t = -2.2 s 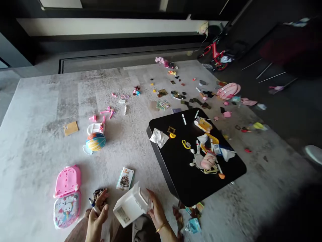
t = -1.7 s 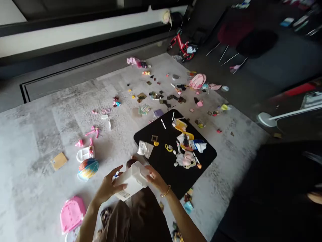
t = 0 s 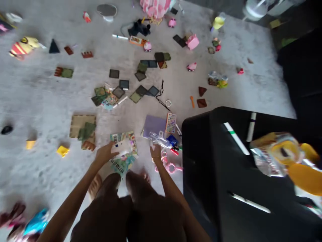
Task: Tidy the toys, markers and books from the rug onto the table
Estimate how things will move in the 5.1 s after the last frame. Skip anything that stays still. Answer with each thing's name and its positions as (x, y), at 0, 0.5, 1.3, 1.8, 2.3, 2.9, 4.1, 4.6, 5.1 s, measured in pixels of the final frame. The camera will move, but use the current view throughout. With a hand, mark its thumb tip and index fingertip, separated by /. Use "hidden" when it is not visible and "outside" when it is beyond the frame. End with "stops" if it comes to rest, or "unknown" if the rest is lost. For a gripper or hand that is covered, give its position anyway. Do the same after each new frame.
white marker with blue band: outside (117, 142) (122, 150) (128, 150) (131, 155) (118, 140) hidden hidden (110, 142)
small white marker cap: hidden (152, 147) (136, 150) (141, 147) (139, 152) hidden hidden hidden hidden
white marker with dark blue end: (120, 102) (120, 102) (120, 102) (120, 102) (120, 102) (120, 102) (128, 93) (122, 113) (114, 144)
left hand: (117, 152)/(115, 144) (118, 145)/(119, 142) (121, 154)/(124, 148) (125, 152)/(129, 148) (128, 157)/(131, 155) (119, 141)/(120, 141) (126, 93)/(125, 93) unknown
right hand: (151, 147)/(152, 146) (153, 143)/(152, 144) (138, 150)/(136, 151) (140, 146)/(141, 146) (135, 151)/(134, 152) (132, 139)/(130, 137) (130, 127)/(129, 124) (170, 127)/(172, 122) (170, 128)/(170, 130)

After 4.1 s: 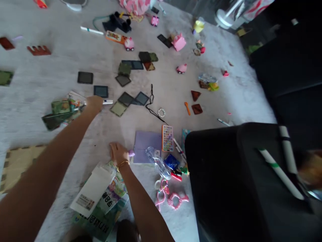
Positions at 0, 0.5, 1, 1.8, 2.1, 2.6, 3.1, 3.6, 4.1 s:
clear plastic marker box: (94, 188) (94, 188) (94, 188) (94, 188) (94, 188) (95, 177) (95, 191) (95, 200) (83, 216)
white marker with blue band: hidden hidden (62, 208) (83, 202) (95, 199) (72, 185) (68, 195) (79, 201) outside
white marker with dark blue end: (103, 102) (92, 137) (62, 228) (76, 238) outside (69, 198) (64, 212) (68, 226) outside
white marker with purple band: (179, 148) (175, 146) (171, 144) (96, 188) (106, 195) hidden hidden hidden hidden
right hand: (111, 151)/(109, 145) (165, 145)/(166, 137) (166, 148)/(165, 150) (92, 203)/(101, 205) (102, 192)/(103, 207) (101, 175)/(105, 166) (97, 209)/(102, 177) (106, 210)/(95, 190) (112, 231)/(102, 222)

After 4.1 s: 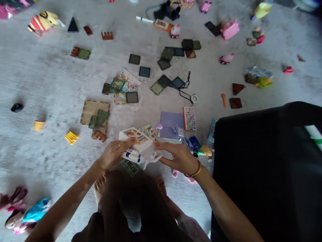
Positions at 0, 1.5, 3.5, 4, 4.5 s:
clear plastic marker box: (139, 145) (267, 153) hidden hidden hidden
white marker with green band: (315, 136) (315, 136) outside hidden hidden
left hand: (129, 151)/(135, 141) (207, 153)/(248, 145) unknown
right hand: (159, 156)/(154, 148) outside outside unknown

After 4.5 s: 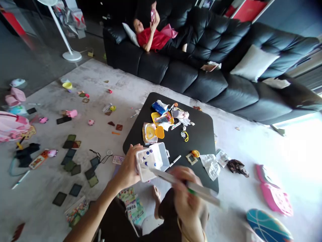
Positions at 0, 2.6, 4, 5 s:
clear plastic marker box: (151, 161) (179, 144) (180, 137) (179, 138)
white marker with red band: (176, 126) (183, 131) (191, 124) hidden
left hand: (147, 172)/(143, 149) (177, 149)/(173, 135) (176, 142)/(177, 130) (174, 141)/(175, 131)
right hand: (178, 180)/(174, 178) (184, 127)/(185, 128) (198, 126)/(198, 127) (165, 117)/(163, 118)

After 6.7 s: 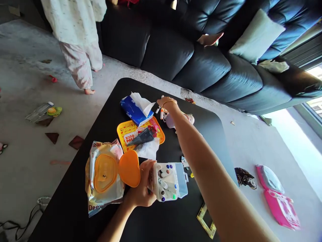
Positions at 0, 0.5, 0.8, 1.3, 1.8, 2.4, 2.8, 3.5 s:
clear plastic marker box: (168, 181) (166, 181) (165, 179) (169, 186) outside hidden hidden hidden
white marker with orange band: (162, 105) (163, 102) (233, 170) (168, 177) outside hidden hidden hidden
left hand: (156, 190)/(153, 162) (154, 188)/(152, 161) (153, 189)/(151, 164) (156, 193)/(156, 169) outside unknown

